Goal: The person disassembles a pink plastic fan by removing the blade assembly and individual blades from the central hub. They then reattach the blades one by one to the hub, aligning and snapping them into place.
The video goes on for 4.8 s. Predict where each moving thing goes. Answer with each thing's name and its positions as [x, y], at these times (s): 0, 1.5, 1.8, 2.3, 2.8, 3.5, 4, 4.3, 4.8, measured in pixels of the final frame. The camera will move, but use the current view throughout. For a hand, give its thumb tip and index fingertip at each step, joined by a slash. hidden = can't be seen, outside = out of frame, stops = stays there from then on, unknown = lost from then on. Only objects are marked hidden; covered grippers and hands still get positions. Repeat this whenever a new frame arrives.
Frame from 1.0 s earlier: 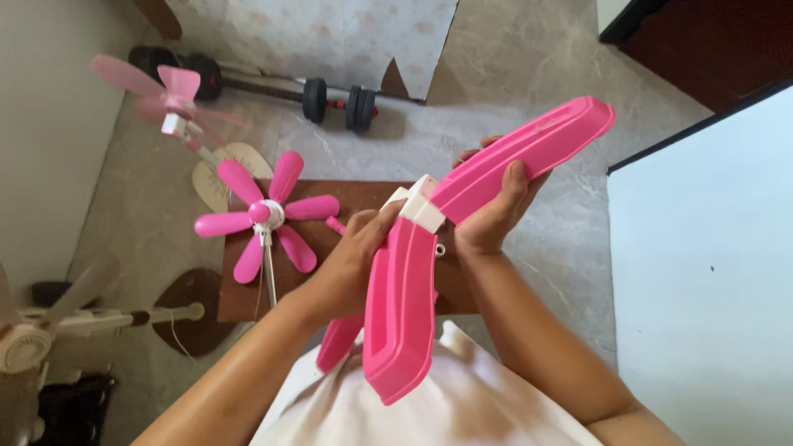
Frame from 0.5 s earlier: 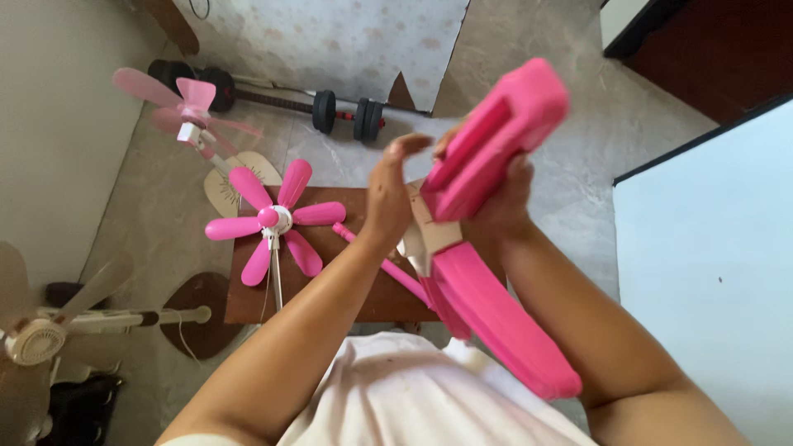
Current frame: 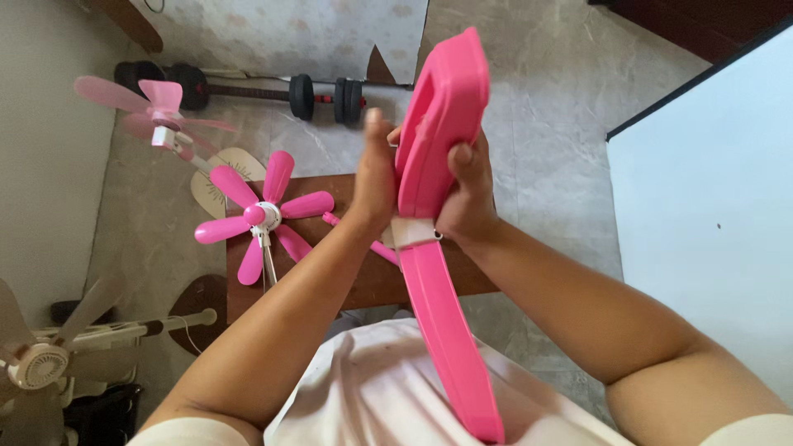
white hub with pink legs: [415, 232] [386, 238] [394, 237] [380, 235] [355, 226] [272, 271] [327, 208] [304, 199] [352, 164]
single pink plastic leg: hidden hidden hidden hidden [429, 203] [423, 216] [450, 165] [471, 154] [463, 122]
left hand: [369, 117]/[413, 132] [436, 185]/[452, 180] [453, 178]/[467, 175] [432, 169]/[450, 162] [350, 207]/[353, 184] [281, 272]/[268, 263] [302, 235]/[292, 214] [295, 238]/[276, 189] [357, 218]/[334, 149]
right hand: [463, 149]/[419, 123] [438, 184]/[465, 151] [463, 195]/[501, 141] [431, 162]/[450, 130] [319, 165]/[341, 98] [445, 225]/[431, 224] [449, 185]/[445, 169] [495, 146]/[464, 148] [451, 141]/[455, 111]

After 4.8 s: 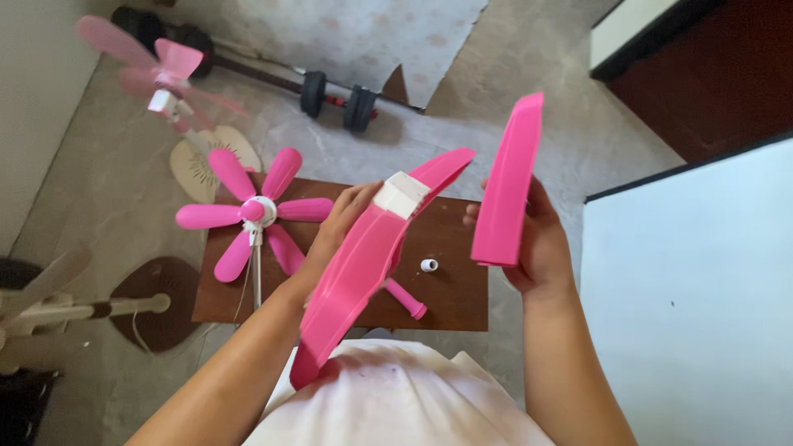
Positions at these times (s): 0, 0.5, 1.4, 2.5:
white hub with pink legs: [399, 201] [459, 221] [477, 219] [497, 230]
single pink plastic leg: [509, 181] [565, 169] [636, 214] [663, 208]
left hand: [394, 257]/[383, 182] [441, 279]/[446, 198] [456, 294]/[475, 202] [477, 314]/[504, 216]
right hand: [503, 200]/[507, 170] [565, 190]/[555, 158] [601, 228]/[582, 189] [618, 216]/[609, 179]

